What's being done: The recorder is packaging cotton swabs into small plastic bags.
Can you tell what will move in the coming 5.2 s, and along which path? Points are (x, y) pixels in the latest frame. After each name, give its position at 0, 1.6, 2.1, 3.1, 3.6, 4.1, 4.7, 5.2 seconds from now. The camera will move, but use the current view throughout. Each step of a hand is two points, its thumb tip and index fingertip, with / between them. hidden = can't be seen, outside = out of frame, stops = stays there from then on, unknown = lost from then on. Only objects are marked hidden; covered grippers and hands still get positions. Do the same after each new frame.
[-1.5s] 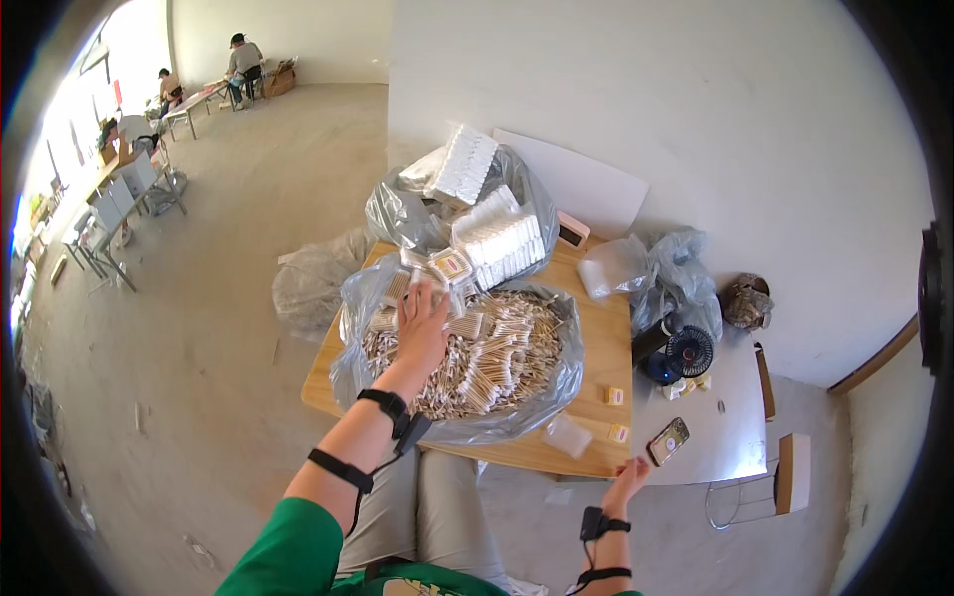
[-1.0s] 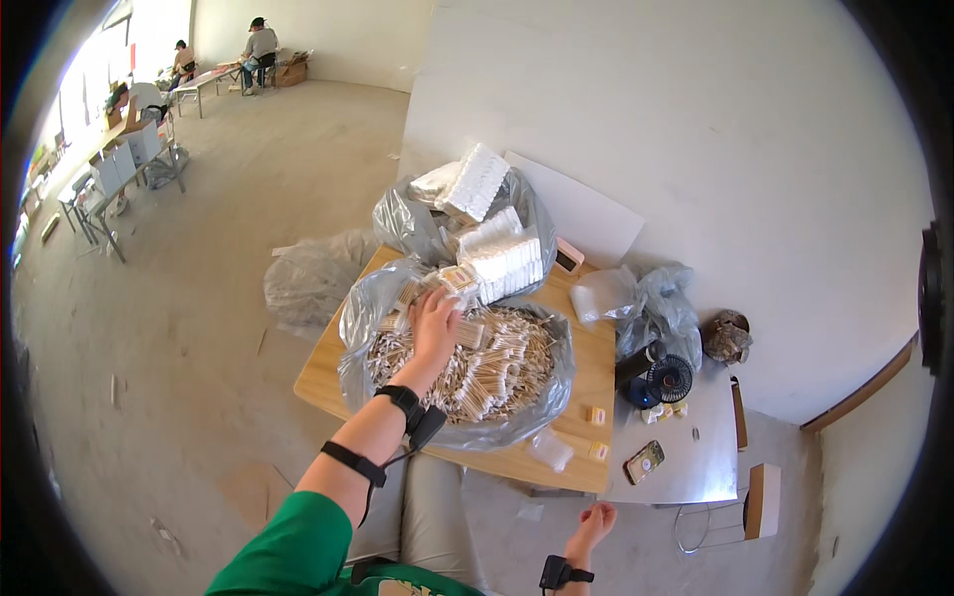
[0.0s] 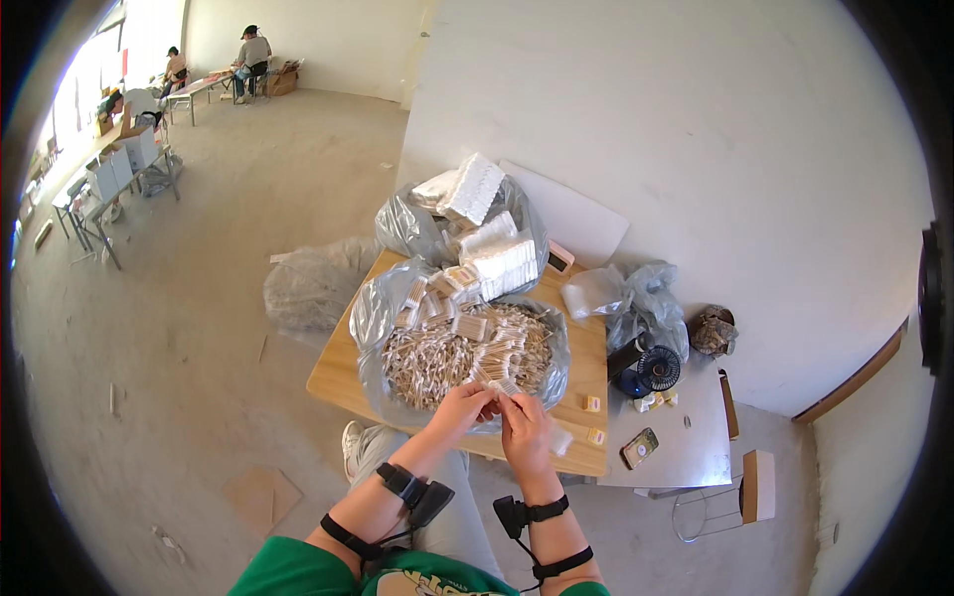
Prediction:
small clear swab bag: (496, 396) (465, 371) (453, 369) (426, 367) (421, 360) (441, 365) (555, 443) (554, 444)
yellow paper label: hidden hidden (448, 357) (420, 357) (419, 352) (476, 381) (605, 461) (610, 428)
left hand: (492, 388)/(495, 402) (463, 374)/(456, 367) (435, 347)/(431, 354) (404, 346)/(396, 360) (410, 340)/(402, 352) (429, 342)/(418, 350) (551, 420)/(543, 429) (553, 452)/(562, 431)
right hand: (506, 409)/(504, 396) (483, 367)/(483, 361) (480, 359)/(474, 365) (466, 356)/(468, 372) (450, 361)/(446, 369) (472, 386)/(474, 379) (589, 474)/(593, 473) (595, 441)/(601, 440)

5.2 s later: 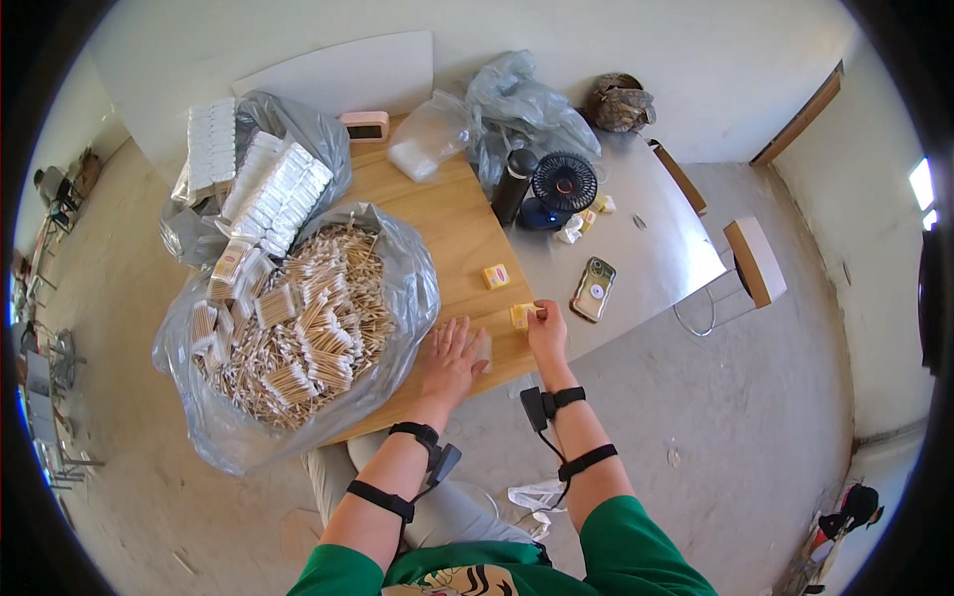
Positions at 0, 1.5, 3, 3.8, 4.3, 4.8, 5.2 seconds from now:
small clear swab bag: (479, 350) (458, 355) stops
small clear swab bag: (203, 320) (205, 326) (308, 473) (245, 476) (235, 485) (255, 483) (271, 482)
left hand: (482, 362)/(478, 331) (230, 352)/(225, 336) (325, 438)/(330, 444) (285, 469)/(280, 472) (263, 471)/(267, 475) (289, 471)/(287, 474) (305, 470)/(302, 473)
right hand: (530, 313)/(538, 307) (560, 386)/(568, 385) (339, 462)/(324, 455) (295, 466)/(280, 456) (269, 473)/(262, 465) (294, 473)/(289, 466) (310, 464)/(308, 458)

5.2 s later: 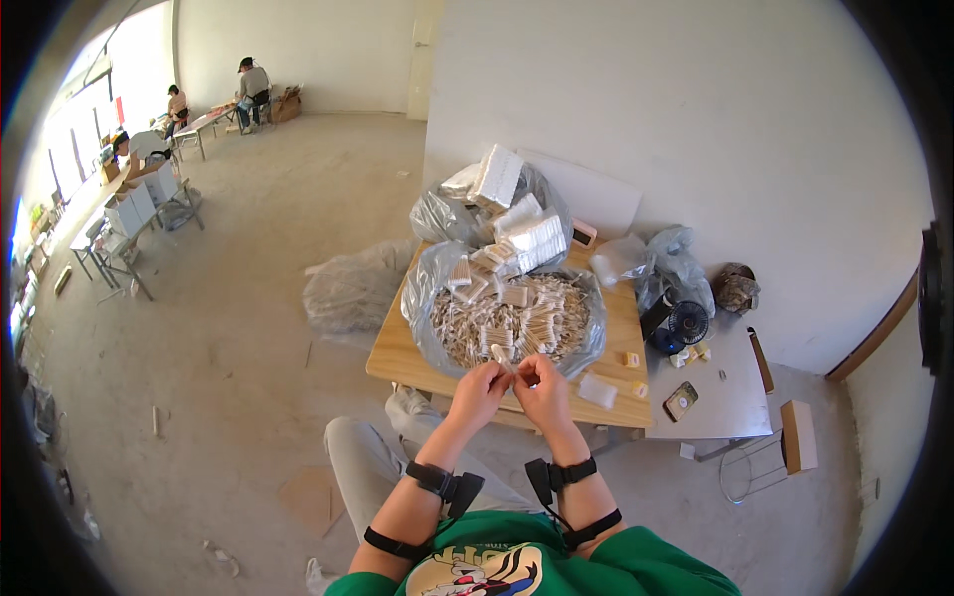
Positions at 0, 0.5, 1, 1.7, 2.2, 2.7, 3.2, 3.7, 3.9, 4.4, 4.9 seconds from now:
small clear swab bag: (502, 361) (508, 353) (512, 335) (505, 317) (498, 314) (500, 314) (491, 317) (469, 312) (471, 312) (485, 330) (581, 376)
yellow paper label: hidden hidden hidden (501, 327) (500, 325) (500, 323) (506, 325) (503, 311) (499, 310) (542, 324) (634, 392)
left hand: (510, 377)/(501, 381) (502, 366)/(499, 374) (505, 362)/(496, 365) (488, 325)/(483, 328) (490, 322)/(483, 322) (480, 313)/(475, 321) (472, 312)/(466, 320) (444, 309)/(439, 316) (444, 310)/(441, 320) (449, 325)/(449, 340) (546, 367)/(543, 376)
right hand: (517, 375)/(522, 369) (519, 368)/(523, 355) (528, 349)/(532, 337) (523, 336)/(522, 327) (499, 312)/(500, 313) (519, 315)/(513, 324) (522, 309)/(518, 323) (517, 301)/(526, 299) (506, 319)/(514, 311) (546, 327)/(549, 331) (638, 395)/(643, 399)

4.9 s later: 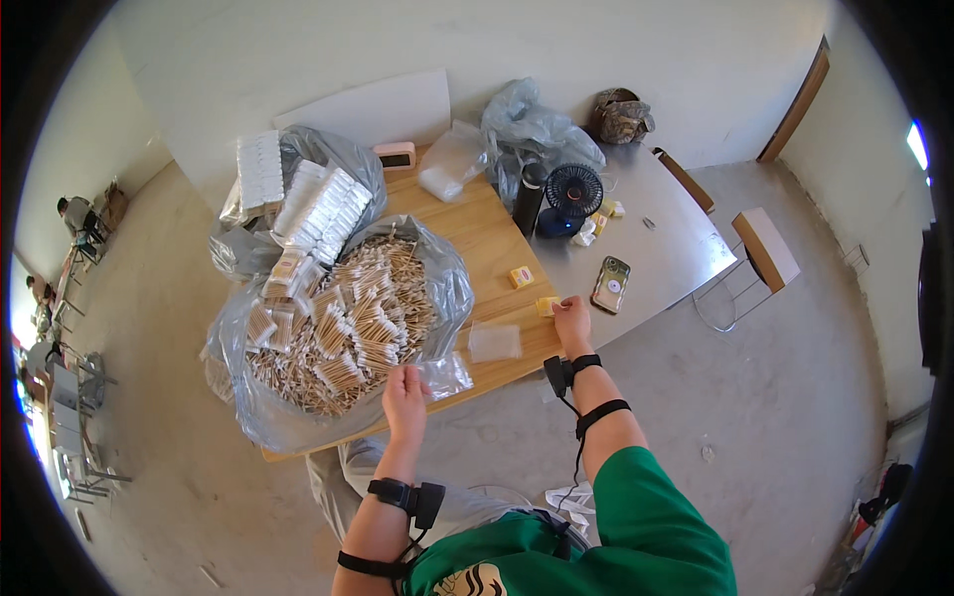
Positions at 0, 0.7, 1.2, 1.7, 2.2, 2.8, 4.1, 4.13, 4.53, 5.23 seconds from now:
small clear swab bag: (444, 375) (497, 341) stops
small clear swab bag: (329, 302) (329, 302) (329, 302) (339, 298) (324, 289) (331, 344) (329, 364) (329, 365) (320, 358) (321, 334)
left hand: (411, 366)/(416, 375) (474, 331)/(466, 328) (428, 352)/(427, 343) (344, 308)/(335, 291) (344, 300)/(315, 280) (338, 345)/(312, 329) (332, 362)/(328, 367) (332, 362)/(328, 367) (330, 363)/(328, 366) (305, 347)/(297, 345)
right hand: (556, 304)/(565, 305) (555, 306)/(564, 312) (485, 343)/(485, 313) (479, 345)/(479, 317) (488, 321)/(491, 304) (351, 328)/(355, 326) (345, 356)/(336, 349) (343, 355)/(335, 349) (341, 351)/(331, 344) (348, 331)/(341, 323)

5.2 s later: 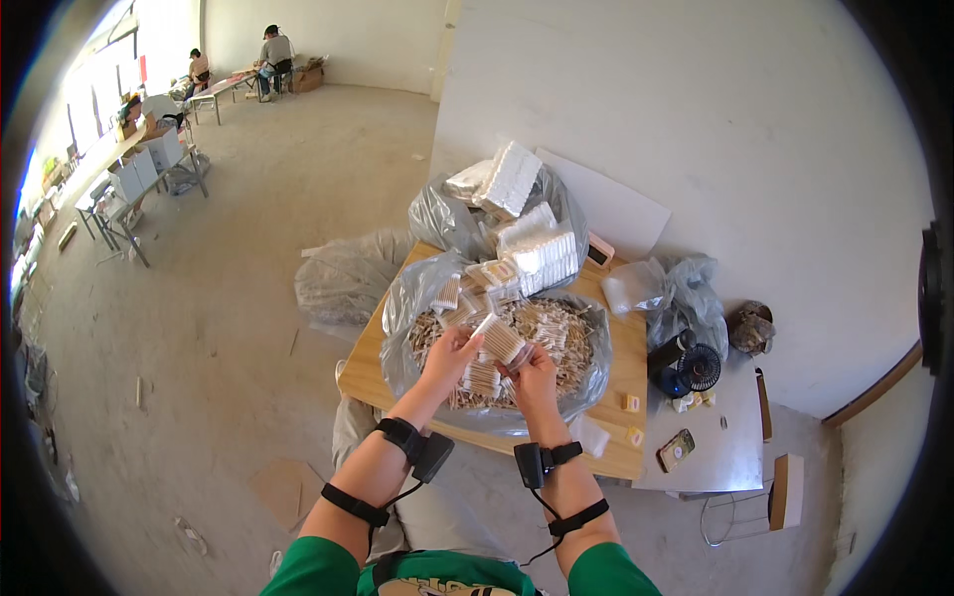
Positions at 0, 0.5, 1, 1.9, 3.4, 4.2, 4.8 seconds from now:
small clear swab bag: (502, 341) (508, 345) (510, 336) (474, 329) (578, 445) stops
yellow paper label: hidden hidden hidden (559, 316) (642, 436) stops
left hand: (484, 340)/(472, 332) (500, 342)/(490, 338) (489, 315)/(483, 319) (454, 309)/(446, 321) (571, 422)/(564, 430) (588, 445)/(602, 422) (585, 451)/(597, 426)
right hand: (517, 354)/(515, 344) (514, 335)/(513, 332) (529, 319)/(524, 317) (558, 314)/(563, 314) (638, 440)/(647, 440) stops

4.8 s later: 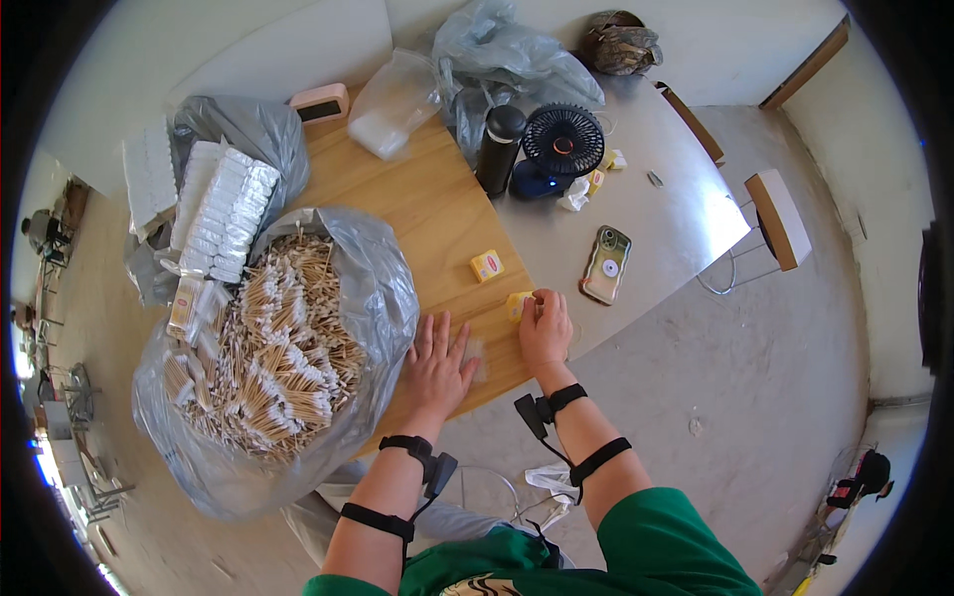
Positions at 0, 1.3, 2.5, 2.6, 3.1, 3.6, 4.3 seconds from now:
small clear swab bag: (179, 378) (179, 378) (179, 378) (179, 378) (179, 378) (185, 368) (187, 429)
left hand: (474, 362)/(465, 324) (473, 381)/(458, 325) (496, 356)/(486, 324) (499, 355)/(489, 322) (425, 381)/(417, 346) (221, 370)/(215, 356) (214, 410)/(220, 403)
right hand: (531, 301)/(539, 297) (529, 299)/(535, 294) (537, 295)/(544, 289) (539, 293)/(547, 286) (568, 275)/(580, 270) (351, 338)/(349, 327) (212, 403)/(209, 400)

